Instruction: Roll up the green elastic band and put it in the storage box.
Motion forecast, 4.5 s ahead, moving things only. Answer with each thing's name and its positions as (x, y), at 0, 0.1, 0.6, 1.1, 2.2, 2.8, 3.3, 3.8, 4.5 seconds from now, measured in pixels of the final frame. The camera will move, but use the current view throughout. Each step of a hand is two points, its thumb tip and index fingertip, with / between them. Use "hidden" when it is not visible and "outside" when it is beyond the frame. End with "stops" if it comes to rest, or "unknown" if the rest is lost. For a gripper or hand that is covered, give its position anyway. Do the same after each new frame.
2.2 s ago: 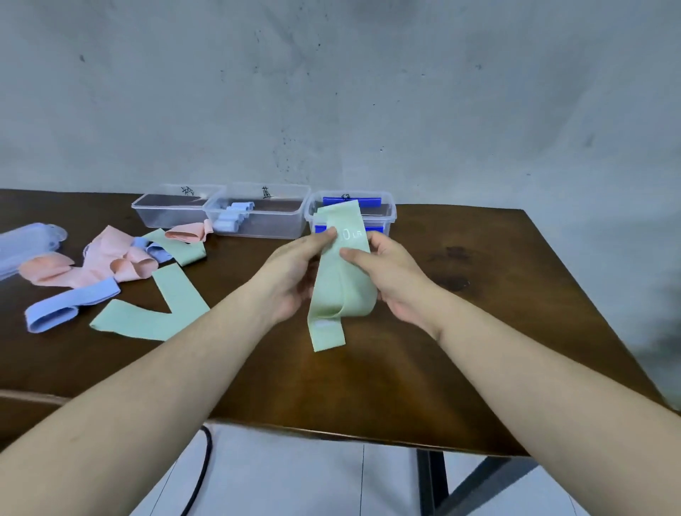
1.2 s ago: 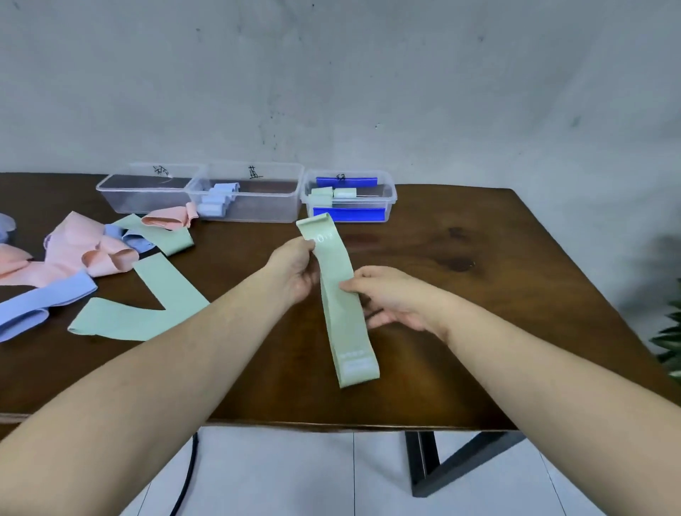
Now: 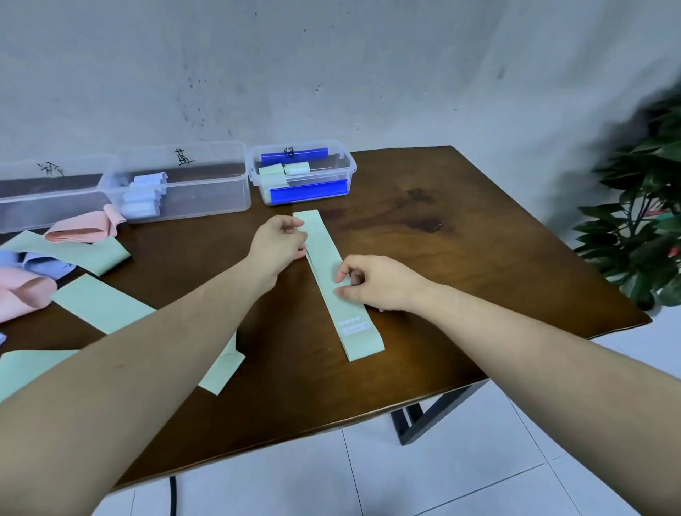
green elastic band: (335, 283) (336, 284) (347, 284) (349, 284) (356, 306) (354, 304) (353, 302) (351, 299) (360, 298)
left hand: (302, 232)/(300, 222) (303, 238)/(306, 230) (350, 323)/(358, 314) (356, 354)/(356, 341) (375, 381)/(373, 363) (370, 365)/(373, 352) (366, 354)/(365, 353) (370, 353)/(363, 344) (366, 352)/(364, 343)
right hand: (336, 288)/(339, 280) (343, 289)/(341, 281) (367, 330)/(358, 320) (372, 349)/(366, 341) (391, 360)/(384, 356) (388, 356)/(372, 347) (383, 358)/(380, 347) (385, 354)/(369, 341) (381, 351)/(370, 343)

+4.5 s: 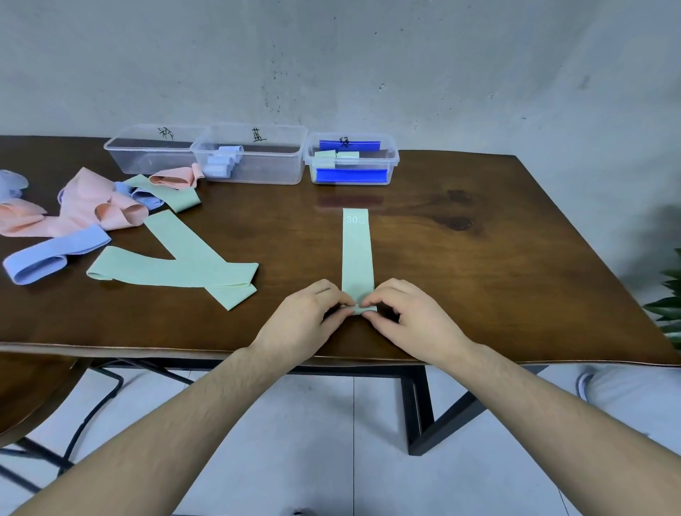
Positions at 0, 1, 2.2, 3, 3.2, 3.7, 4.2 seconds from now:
green elastic band: (358, 263) (357, 260) (356, 253) (362, 283) stops
left hand: (351, 309)/(352, 303) (350, 300)/(353, 292) (350, 291)/(354, 272) (357, 329)/(360, 313) (357, 325)/(359, 310) (353, 321)/(359, 306) (355, 312)/(361, 297)
right hand: (365, 313)/(359, 305) (366, 307)/(357, 292) (367, 290)/(361, 273) (377, 326)/(367, 310) (376, 327)/(367, 305) (375, 317)/(366, 300) (373, 307)/(365, 297)

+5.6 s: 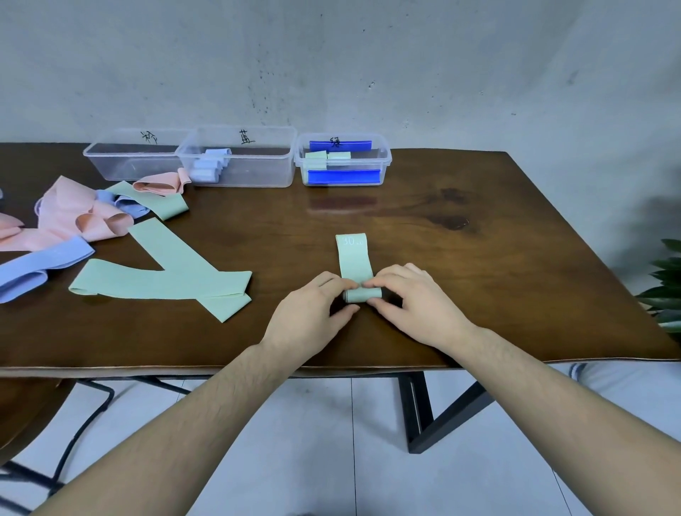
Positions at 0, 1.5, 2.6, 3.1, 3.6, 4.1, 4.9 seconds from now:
green elastic band: (358, 277) (367, 299) (366, 290) (369, 309) (369, 304) stops
left hand: (355, 302)/(356, 283) (358, 323)/(363, 308) (360, 308)/(362, 287) (360, 332)/(362, 312) (361, 323)/(361, 301) (361, 320)/(360, 301) (363, 305)/(364, 287)
right hand: (370, 297)/(360, 282) (376, 327)/(367, 303) (376, 309)/(368, 287) (380, 331)/(370, 310) (378, 321)/(374, 303) (378, 315)/(370, 300) (376, 300)/(369, 292)

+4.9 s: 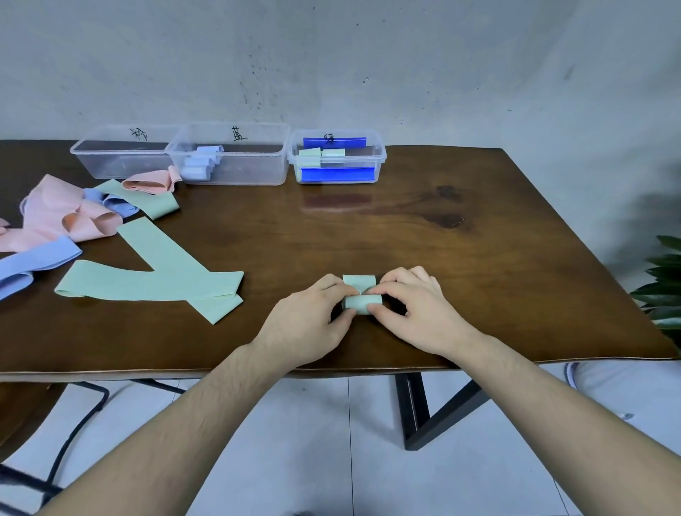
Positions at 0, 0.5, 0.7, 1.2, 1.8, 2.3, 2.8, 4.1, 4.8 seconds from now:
green elastic band: (362, 300) (362, 296) (363, 293) (361, 287) (359, 275) (348, 249) (328, 219) (365, 174) (362, 121)
left hand: (356, 306)/(357, 287) (353, 294)/(359, 277) (355, 291)/(356, 279) (354, 288)/(354, 271) (352, 281)/(354, 255) (336, 240)/(341, 228) (313, 211)/(322, 208) (366, 174)/(367, 164) (363, 127)/(360, 123)
right hand: (369, 301)/(363, 292) (371, 301)/(363, 287) (368, 294)/(361, 284) (368, 295)/(361, 278) (365, 281)/(359, 261) (350, 252)/(348, 232) (316, 221)/(321, 203) (348, 187)/(359, 168) (359, 136)/(362, 114)

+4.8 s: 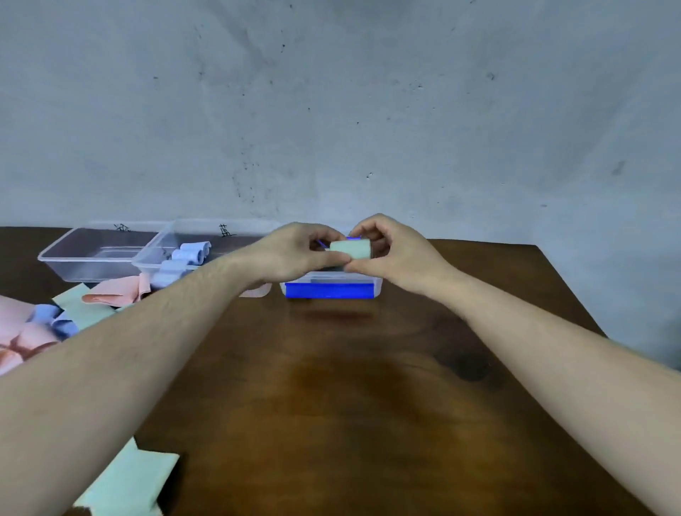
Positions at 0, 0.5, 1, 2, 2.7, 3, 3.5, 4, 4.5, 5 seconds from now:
green elastic band: (350, 249) (332, 232) (332, 259) (322, 265) stops
left hand: (350, 258)/(348, 249) (330, 237)/(333, 225) (316, 246)/(317, 245) (313, 264)/(314, 256) (313, 263)/(314, 256) (311, 264)/(313, 254) (320, 265)/(321, 251) (321, 266)/(321, 256) (321, 264)/(318, 254) (322, 264)/(320, 250)
right hand: (345, 268)/(351, 240) (336, 245)/(337, 231) (337, 266)/(341, 256) (331, 272)/(339, 272) (330, 273)/(343, 256) (329, 276)/(343, 256) (333, 273)/(334, 256) (330, 273)/(333, 262) (334, 269)/(340, 258) (335, 269)/(341, 262)

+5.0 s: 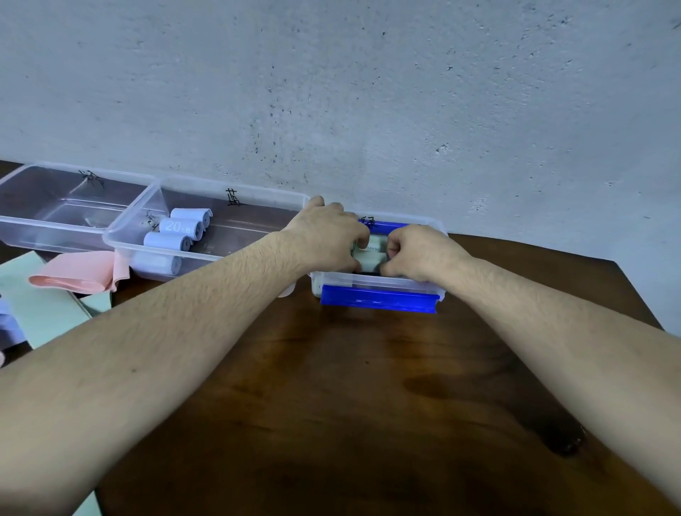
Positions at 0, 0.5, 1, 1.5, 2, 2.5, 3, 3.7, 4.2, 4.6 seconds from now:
left hand: (366, 263)/(362, 241) (367, 250)/(363, 239) (372, 264)/(362, 248) (371, 265)/(369, 248) (370, 261)/(369, 247) (373, 259)/(379, 242) (372, 226)/(372, 231) (339, 367)/(343, 368) (207, 472)/(217, 452) outside
right hand: (382, 271)/(393, 264) (378, 269)/(397, 262) (378, 270)/(375, 253) (373, 276)/(381, 264) (377, 270)/(379, 254) (377, 270)/(380, 249) (397, 235)/(393, 239) (355, 387)/(383, 395) (240, 457)/(261, 474) outside/(96, 500)

